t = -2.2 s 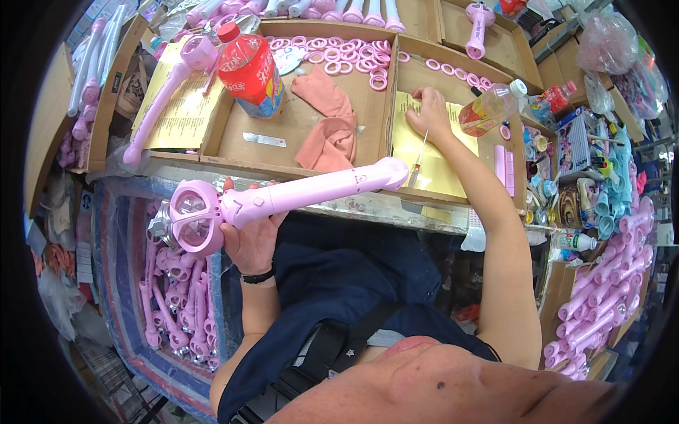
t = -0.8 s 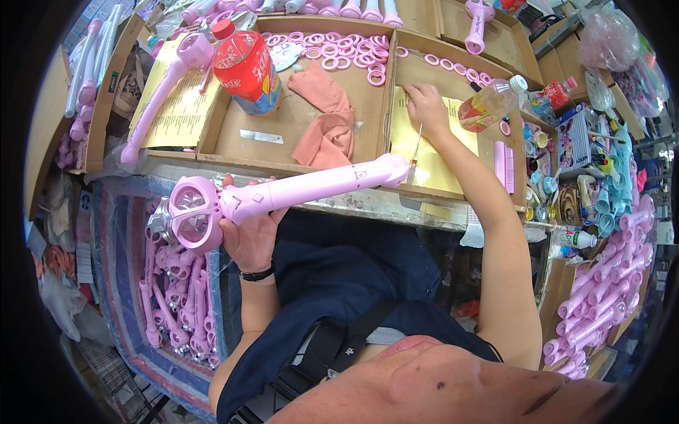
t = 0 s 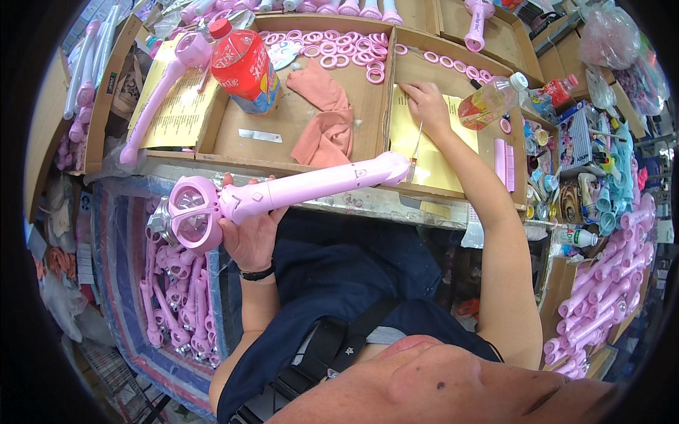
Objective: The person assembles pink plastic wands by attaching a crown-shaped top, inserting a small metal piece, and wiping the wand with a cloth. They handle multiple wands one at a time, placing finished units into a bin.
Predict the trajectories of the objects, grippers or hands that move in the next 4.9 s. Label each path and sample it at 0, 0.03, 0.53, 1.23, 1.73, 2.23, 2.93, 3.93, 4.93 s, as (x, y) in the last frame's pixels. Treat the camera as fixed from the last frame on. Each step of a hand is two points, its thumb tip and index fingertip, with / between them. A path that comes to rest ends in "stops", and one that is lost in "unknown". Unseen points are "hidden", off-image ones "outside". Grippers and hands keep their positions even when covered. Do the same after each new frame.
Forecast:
right hand: (411, 98)/(403, 86) (411, 98)/(403, 86) (413, 96)/(402, 84) (413, 97)/(403, 87) (412, 96)/(401, 84) (412, 96)/(402, 88) (413, 97)/(403, 84) (419, 97)/(406, 87) (417, 103)/(426, 88)

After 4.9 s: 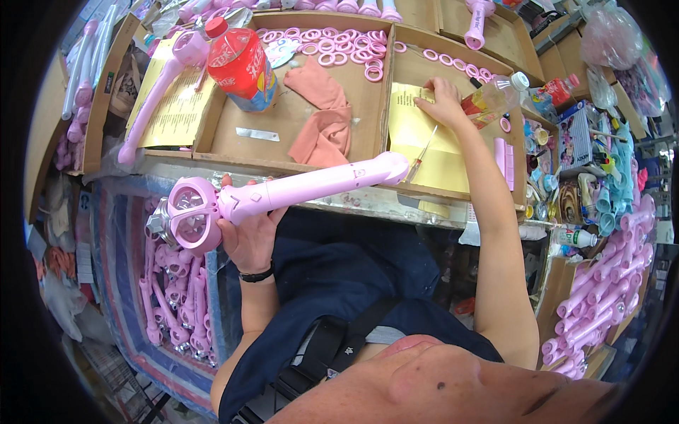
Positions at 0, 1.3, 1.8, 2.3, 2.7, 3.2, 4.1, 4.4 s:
pink wand with silver crown: (278, 194) (282, 193) (279, 194) (268, 195) (255, 223) (251, 231) (250, 233) (226, 167)
left hand: (217, 226)/(227, 175) (219, 224)/(228, 173) (219, 223)/(229, 174) (226, 218)/(237, 172) (229, 247)/(232, 186) (229, 259)/(225, 194) (225, 273)/(214, 199) (190, 195)/(220, 125)
right hand: (416, 101)/(426, 86) (424, 95)/(418, 87) (434, 101)/(428, 104) (462, 127)/(468, 116) (364, 184)/(366, 177) (357, 185)/(360, 179) (376, 171)/(422, 136) (364, 216)/(358, 183)

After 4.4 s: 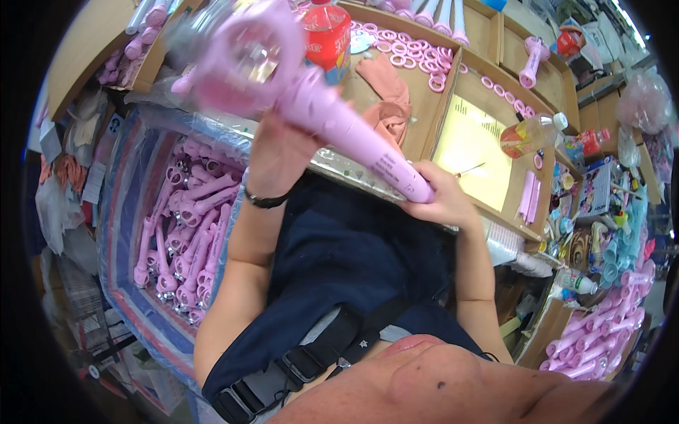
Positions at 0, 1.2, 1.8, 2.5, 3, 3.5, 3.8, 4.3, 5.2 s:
pink wand with silver crown: (316, 108) (355, 117) (346, 129) (522, 52) (517, 54) stops
pink wand with silver crown: hidden hidden hidden hidden hidden (216, 202) (209, 216) (187, 225) (191, 227)
plastic bottle with red label: (327, 40) (327, 40) (327, 40) (327, 40) (327, 40) (327, 40) (344, 30) (432, 47) (429, 49)
clear label with black text: (388, 170) (363, 188) (368, 201) hidden hidden hidden hidden hidden hidden
left hand: (268, 122)/(308, 77) (356, 140)/(370, 136) (297, 93)/(354, 79) (297, 236)/(302, 227) (231, 203)/(238, 206) (235, 182)/(241, 182) (198, 207)/(202, 206) (179, 221)/(184, 221) (182, 217)/(187, 214)
right hand: (405, 204)/(406, 173) (349, 231)/(362, 210) (358, 248)/(367, 227) (509, 59)/(511, 62) (486, 85)/(498, 74) (335, 58)/(370, 14) (336, 52)/(358, 5) (439, 57)/(414, 41) (432, 75)/(400, 61)

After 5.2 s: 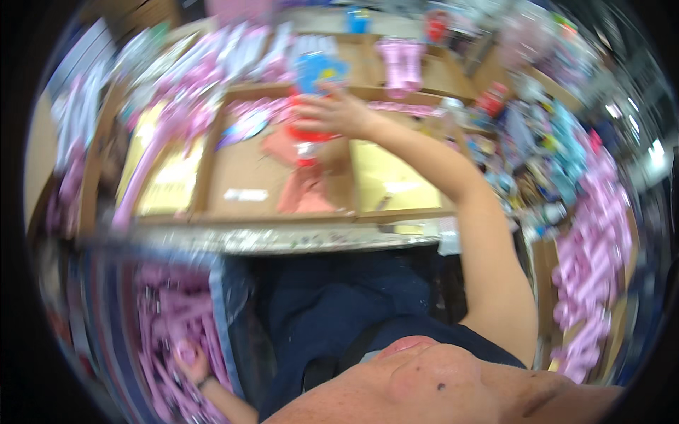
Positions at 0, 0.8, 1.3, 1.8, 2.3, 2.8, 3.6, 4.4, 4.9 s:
pink wand with silver crown: (185, 348) (184, 350) (183, 343) (135, 292) (298, 212) (301, 206) (338, 213) (318, 161) (276, 234)
plastic bottle with red label: (315, 104) (309, 121) (214, 140) stops
salmon-colored cloth: (301, 178) (301, 178) (301, 178) (305, 169) (332, 141) (289, 175) (321, 174) (309, 261) (314, 252)
left hand: (172, 341)/(175, 338) (176, 347)/(178, 344) (170, 343)/(176, 341) (220, 338)/(193, 311) (327, 272)/(318, 251) (338, 272)/(324, 247) (339, 305)/(353, 271) (259, 239)/(237, 210) (297, 238)/(263, 212)
right hand: (327, 125)/(295, 126) (319, 132)/(301, 103) (211, 157)/(221, 108) (295, 126)/(302, 120) (341, 83)/(351, 81) (319, 167)/(329, 147) (358, 144)/(309, 145) (319, 265)/(314, 250) (306, 258)/(312, 238)

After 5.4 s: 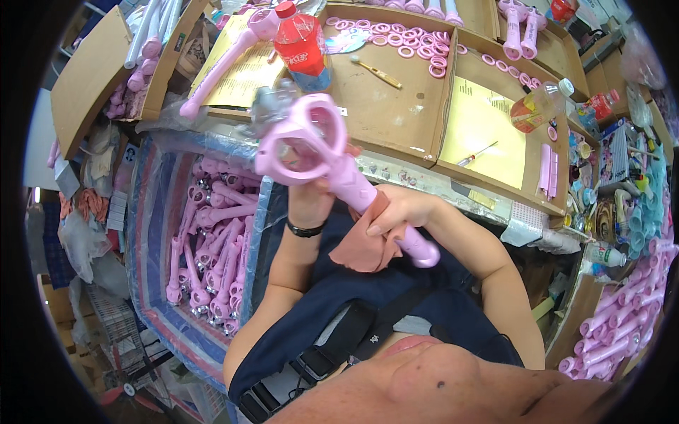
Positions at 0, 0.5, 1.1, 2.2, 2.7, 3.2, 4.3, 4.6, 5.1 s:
pink wand with silver crown: (348, 182) (297, 167) (223, 181) (353, 202) (358, 183) (368, 189) (370, 188) (369, 191) (322, 179)
salmon-colored cloth: (367, 240) (445, 191) (384, 195) (365, 178) (350, 162) (453, 134) (444, 151) (449, 146) (404, 76)
left hand: (311, 186)/(316, 132) (237, 180)/(242, 128) (205, 173)/(224, 135) (382, 212)/(376, 151) (374, 196)/(365, 157) (382, 211)/(381, 173) (385, 201)/(382, 167) (358, 205)/(394, 185) (283, 165)/(358, 161)
right hand: (371, 235)/(358, 220) (423, 176)/(418, 168) (400, 172)/(374, 165) (395, 144)/(369, 115) (385, 141)/(380, 129) (396, 133)/(421, 103) (414, 130)/(431, 99) (404, 141)/(408, 118) (411, 73)/(417, 64)

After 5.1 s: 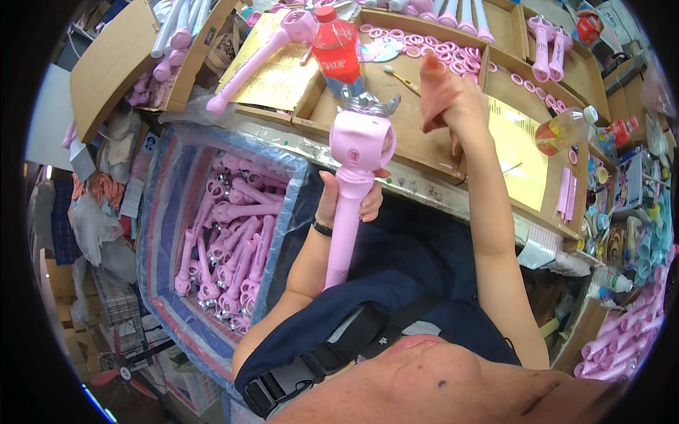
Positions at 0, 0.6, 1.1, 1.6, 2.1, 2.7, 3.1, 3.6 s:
pink wand with silver crown: (352, 189) (366, 184) (365, 178) (372, 183) stops
salmon-colored cloth: (437, 91) (445, 116) stops
small screwdriver: (511, 170) (511, 170) (511, 170) (511, 170) (511, 170) (506, 148) (441, 181) (436, 175)
left hand: (315, 172)/(389, 173) (340, 162)/(384, 170) (351, 158)/(375, 151) (353, 149)/(389, 163) (340, 146)/(383, 162) (350, 144)/(379, 150) (360, 147)/(384, 154) (367, 149)/(377, 144)
right hand: (444, 89)/(451, 80) (385, 157)/(409, 103) (400, 142)/(399, 116) (391, 156)/(403, 117) (399, 157)/(411, 122) (503, 160)/(505, 141) (431, 186)/(441, 174) (432, 182)/(439, 167)

